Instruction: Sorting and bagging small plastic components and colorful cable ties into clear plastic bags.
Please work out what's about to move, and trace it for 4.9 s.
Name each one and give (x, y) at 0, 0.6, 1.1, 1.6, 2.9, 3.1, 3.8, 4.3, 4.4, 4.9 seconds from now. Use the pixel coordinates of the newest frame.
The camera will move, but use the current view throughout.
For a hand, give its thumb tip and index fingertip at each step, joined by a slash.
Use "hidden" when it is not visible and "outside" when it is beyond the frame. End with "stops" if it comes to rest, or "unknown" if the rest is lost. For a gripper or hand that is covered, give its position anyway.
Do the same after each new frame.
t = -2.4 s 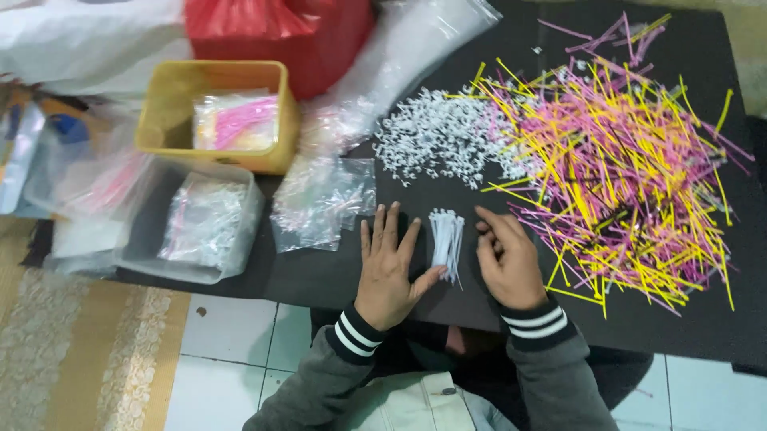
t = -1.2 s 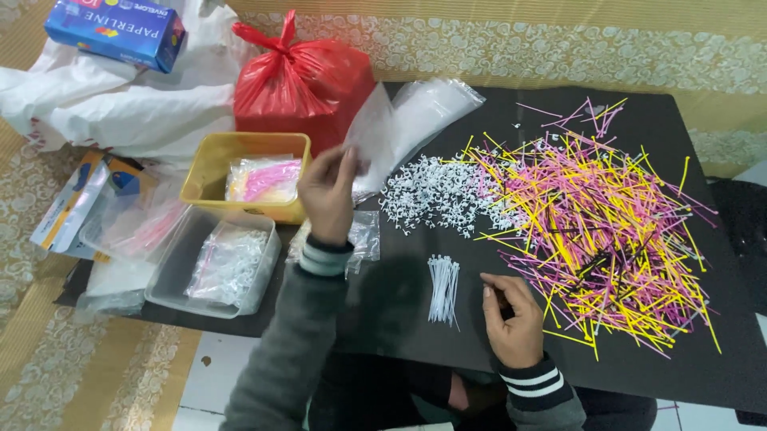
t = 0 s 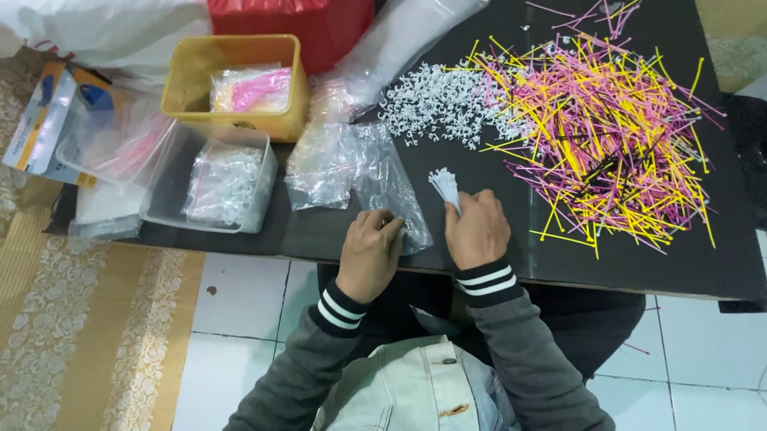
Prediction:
bundle of white cable ties: (449, 194) (457, 198) (450, 219) (445, 208) (446, 194) (447, 192) (415, 209) (412, 211) (404, 204) (397, 201)
left hand: (397, 233)/(403, 226) (412, 226)/(411, 223) (416, 215)/(417, 212) (423, 220)/(425, 215) (408, 215)/(409, 211) stops
right hand: (448, 205)/(460, 199) (477, 201)/(474, 204) (456, 247)/(454, 251) (443, 231)/(444, 232) (442, 197)/(457, 189) (454, 189)/(459, 190) (421, 221)/(421, 219) (427, 236)/(436, 222) (420, 227)/(422, 215) (417, 229)/(417, 222)

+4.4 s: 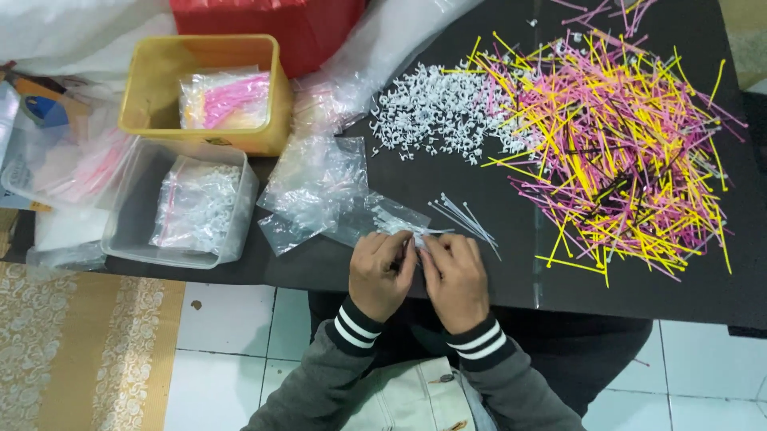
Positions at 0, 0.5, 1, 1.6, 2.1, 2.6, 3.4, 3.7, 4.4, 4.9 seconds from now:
clear plastic bag: (374, 219) (374, 219) (375, 218) (369, 219) (374, 219) (421, 212) (466, 236) (475, 229) (488, 220) (506, 195)
bundle of white cable ties: (405, 226) (397, 223) (398, 223) (394, 224) (402, 230) (440, 231) (440, 233) (440, 219) (470, 226) (498, 195)
left hand: (411, 239)/(413, 233) (411, 237)/(412, 231) (408, 239)/(411, 232) (406, 237)/(407, 234) (406, 238)/(409, 235) (426, 198)/(432, 201) (469, 225)/(474, 218) (507, 243)/(509, 239) (514, 209)/(524, 205) (475, 191)/(502, 173)
right hand: (422, 250)/(424, 237) (419, 253)/(419, 245) (465, 225)/(471, 226) (470, 260)/(473, 263) (468, 249)/(473, 218) (481, 291)/(516, 212) (453, 302)/(448, 294) (576, 284)/(578, 279) (511, 235)/(503, 174) (539, 188)/(547, 179)

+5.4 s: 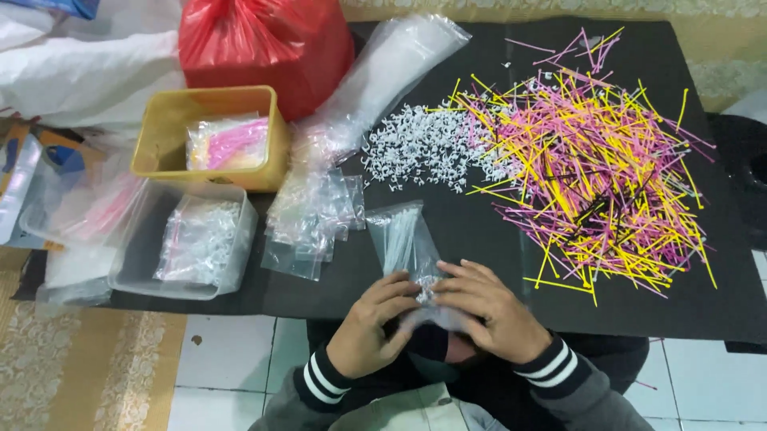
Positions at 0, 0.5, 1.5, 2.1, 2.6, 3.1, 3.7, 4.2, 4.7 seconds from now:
clear plastic bag: (407, 257) (407, 248) (399, 251) (400, 248) (395, 247) (399, 239) (382, 206) (223, 127) (227, 148)
bundle of white cable ties: (400, 245) (406, 244) (399, 251) (400, 248) (394, 244) (399, 237) (381, 206) (223, 127) (226, 148)
left hand: (416, 323)/(421, 304) (396, 270)/(390, 251) (400, 263)/(397, 223) (405, 263)/(398, 222) (393, 282)/(394, 279) (394, 275)/(392, 274) (361, 225)/(354, 196) (215, 122)/(202, 109) (226, 128)/(187, 114)
right hand: (450, 309)/(431, 301) (434, 254)/(444, 222) (377, 277)/(390, 218) (372, 284)/(391, 210) (381, 281)/(399, 209) (397, 298)/(395, 266) (409, 201)/(398, 196) (253, 133)/(254, 100) (219, 130)/(236, 139)

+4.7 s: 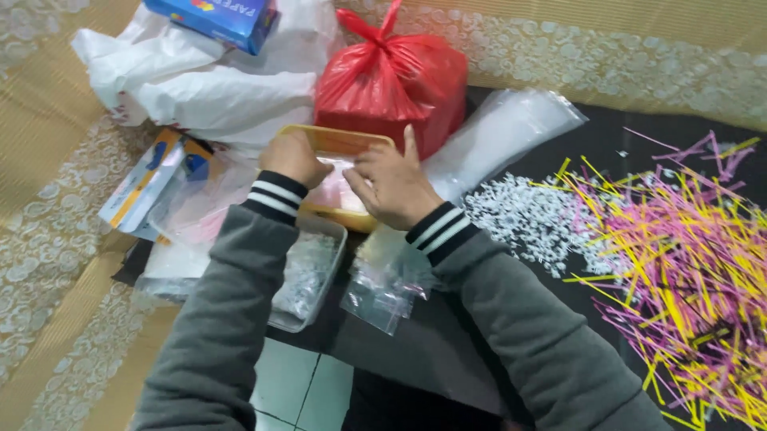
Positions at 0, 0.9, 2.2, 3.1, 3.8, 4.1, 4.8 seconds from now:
small batch of white cable clips: hidden hidden (524, 281) (529, 302) (536, 299) (536, 299) (534, 289)
left hand: (336, 161)/(304, 143) (547, 339)/(531, 285) (497, 273)/(513, 266) (521, 304)/(538, 296) (499, 268)/(517, 258) (503, 264)/(524, 257) (489, 267)/(509, 266)
right hand: (346, 171)/(351, 178) (596, 307)/(607, 287) (558, 282)/(550, 272) (558, 275)/(555, 254) (567, 274)/(559, 264) (560, 282)/(542, 268) (553, 286)/(538, 272)

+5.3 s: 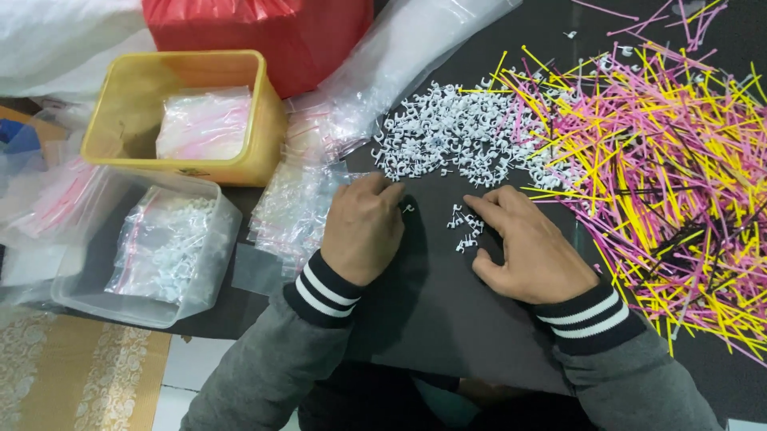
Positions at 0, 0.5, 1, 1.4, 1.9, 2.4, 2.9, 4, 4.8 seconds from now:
left hand: (386, 205)/(400, 194) (408, 214)/(424, 193) (432, 216)/(444, 200) (434, 190)/(445, 170) (440, 194)/(462, 182) (439, 201)/(462, 193) (438, 219)/(456, 201) (438, 196)/(461, 160) (442, 192)/(461, 178)
right hand: (481, 253)/(467, 202) (476, 244)/(466, 204) (501, 208)/(498, 183) (486, 198)/(478, 182) (489, 199)/(478, 185) (478, 208)/(465, 191) (486, 220)/(472, 200) (500, 196)/(494, 179) (500, 193)/(476, 167)

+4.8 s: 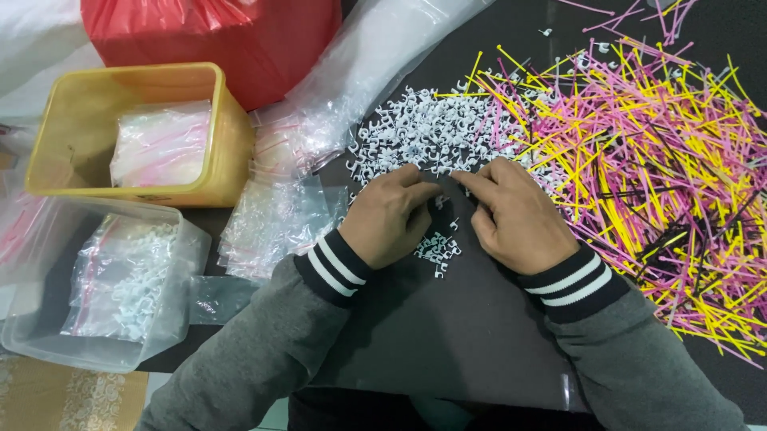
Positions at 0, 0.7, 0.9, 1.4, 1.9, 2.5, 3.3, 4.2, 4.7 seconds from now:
left hand: (421, 204)/(440, 190) (430, 279)/(434, 211) (432, 263)/(437, 219) (433, 268)/(436, 223) (456, 243)/(457, 189) (448, 239)/(461, 192) (432, 228)/(454, 220) (412, 195)/(431, 188) (421, 218)/(443, 210)
right hand: (480, 202)/(455, 176) (460, 271)/(452, 212) (449, 271)/(444, 223) (450, 270)/(444, 222) (511, 212)/(492, 189) (497, 216)/(475, 200) (476, 233)/(459, 220) (482, 221)/(455, 205) (482, 233)/(462, 204)

